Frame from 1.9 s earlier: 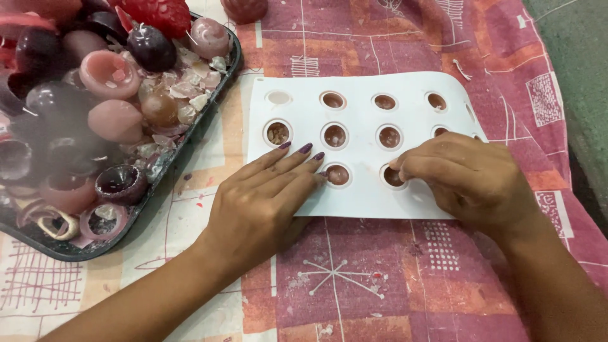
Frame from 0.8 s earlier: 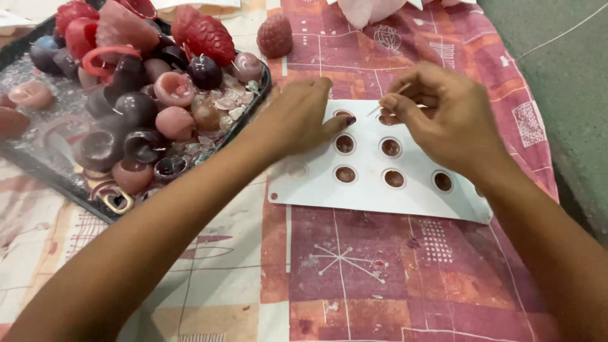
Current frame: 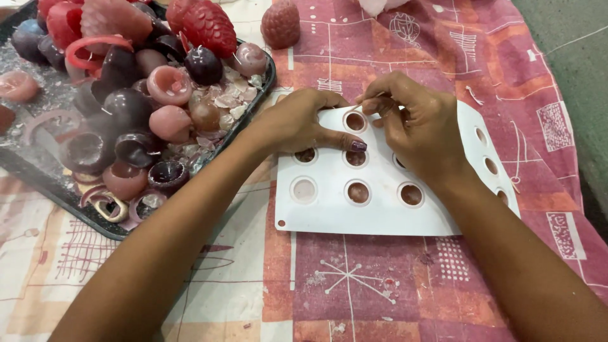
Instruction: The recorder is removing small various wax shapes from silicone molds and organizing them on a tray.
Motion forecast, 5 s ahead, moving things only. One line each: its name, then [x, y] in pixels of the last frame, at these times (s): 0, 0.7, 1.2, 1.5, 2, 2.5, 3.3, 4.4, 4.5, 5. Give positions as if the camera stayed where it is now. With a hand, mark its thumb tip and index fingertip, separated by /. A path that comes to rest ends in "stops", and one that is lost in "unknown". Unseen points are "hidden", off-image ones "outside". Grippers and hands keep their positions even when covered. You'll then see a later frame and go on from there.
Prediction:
wooden toothpick: [359, 105] [365, 108] [368, 127] [371, 122] [376, 122] [376, 121] [363, 125] [373, 119] [373, 122] [377, 111]
left hand: [357, 153]/[350, 120] [352, 152]/[362, 105] [350, 150]/[359, 108] [350, 151]/[357, 111] [353, 153]/[358, 110] [352, 154]/[362, 107] [356, 153]/[362, 107] [362, 146]/[363, 105] [363, 150]/[362, 111] [357, 131]/[360, 119]
right hand: [384, 98]/[370, 95] [385, 103]/[375, 92] [385, 117]/[368, 112] [395, 110]/[373, 106] [400, 106]/[381, 107] [388, 104]/[379, 109] [374, 117]/[366, 118] [377, 114]/[378, 101] [381, 119]/[380, 107] [389, 105]/[389, 99]

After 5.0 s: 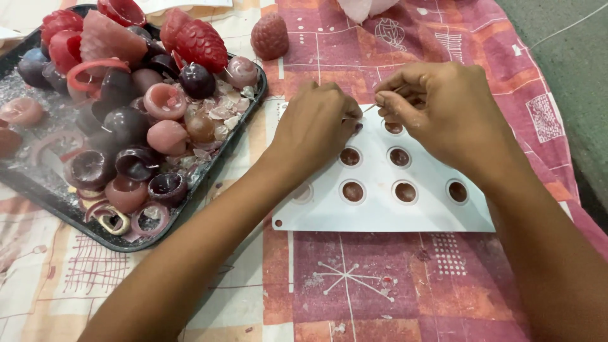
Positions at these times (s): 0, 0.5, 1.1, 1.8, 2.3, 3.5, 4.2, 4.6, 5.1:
wooden toothpick: [371, 106] [371, 114] [371, 119] [366, 123] [374, 121] [393, 111] [396, 114] [373, 131] [362, 127]
left hand: [353, 127]/[355, 115] [320, 100]/[336, 98] [348, 121]/[349, 103] [348, 130]/[351, 124] [349, 114]/[349, 117] [350, 160]/[362, 141] [134, 49]/[142, 40] [332, 119]/[327, 104] [330, 124]/[334, 116]
right hand: [382, 99]/[383, 93] [384, 106]/[383, 101] [381, 111]/[381, 104] [369, 121]/[370, 116] [381, 113]/[381, 106] [403, 103]/[408, 99] [404, 109]/[408, 103] [376, 124]/[386, 119] [368, 126]/[369, 118]

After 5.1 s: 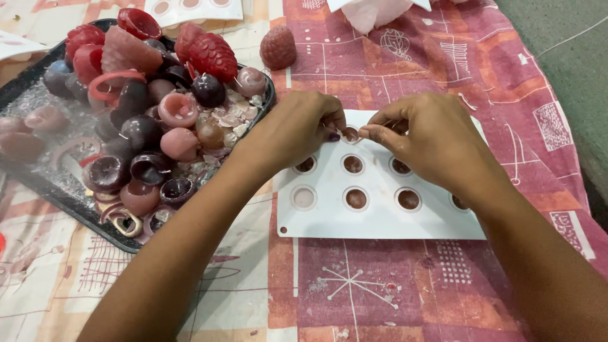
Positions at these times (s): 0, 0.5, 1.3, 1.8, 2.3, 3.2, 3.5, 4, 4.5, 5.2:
wooden toothpick: [364, 136] [356, 136] [363, 131] [363, 146] [395, 121] [389, 121] [392, 121] [400, 139] [386, 120] [387, 129]
left hand: [333, 133]/[337, 126] [343, 137]/[339, 131] [150, 66]/[156, 53] [152, 46]/[163, 46] [333, 125]/[324, 100] [384, 164]/[375, 120] [383, 162]/[375, 118] [383, 162]/[372, 118] [388, 163]/[373, 113] [389, 164]/[377, 115]
right hand: [369, 135]/[371, 127] [360, 129]/[358, 122] [377, 122]/[378, 114] [372, 142]/[372, 128] [396, 126]/[398, 118] [408, 113]/[396, 107] [419, 121]/[398, 114] [431, 141]/[427, 145] [393, 112]/[388, 112] [400, 129]/[392, 122]

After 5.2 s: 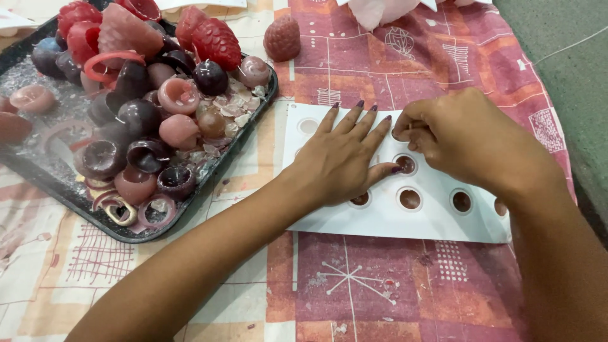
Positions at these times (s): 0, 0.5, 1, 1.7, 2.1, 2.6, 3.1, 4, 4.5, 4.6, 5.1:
wooden toothpick: [398, 132] [412, 119] [400, 121] [472, 128] [456, 126] [461, 132] [460, 132] [466, 126] [470, 127] [463, 124] [519, 133]
white silicone mold with round cavities: [403, 169] [406, 170] [406, 167] [416, 171] [410, 169] [412, 167] [414, 168] [414, 170] [413, 170] [413, 170] [418, 172]
left hand: [398, 168]/[386, 117] [399, 167]/[385, 118] [398, 164]/[386, 117] [407, 172]/[394, 120] [449, 190]/[432, 116] [448, 184]/[430, 116] [451, 186]/[433, 117] stops
right hand: [412, 133]/[403, 125] [408, 122]/[411, 114] [416, 104]/[410, 106] [481, 122]/[486, 120] [469, 130]/[471, 126] [472, 134]/[469, 132] [475, 134]/[463, 129] [495, 117]/[484, 124] [474, 128]/[475, 127] [475, 125]/[479, 121] [526, 130]/[528, 129]

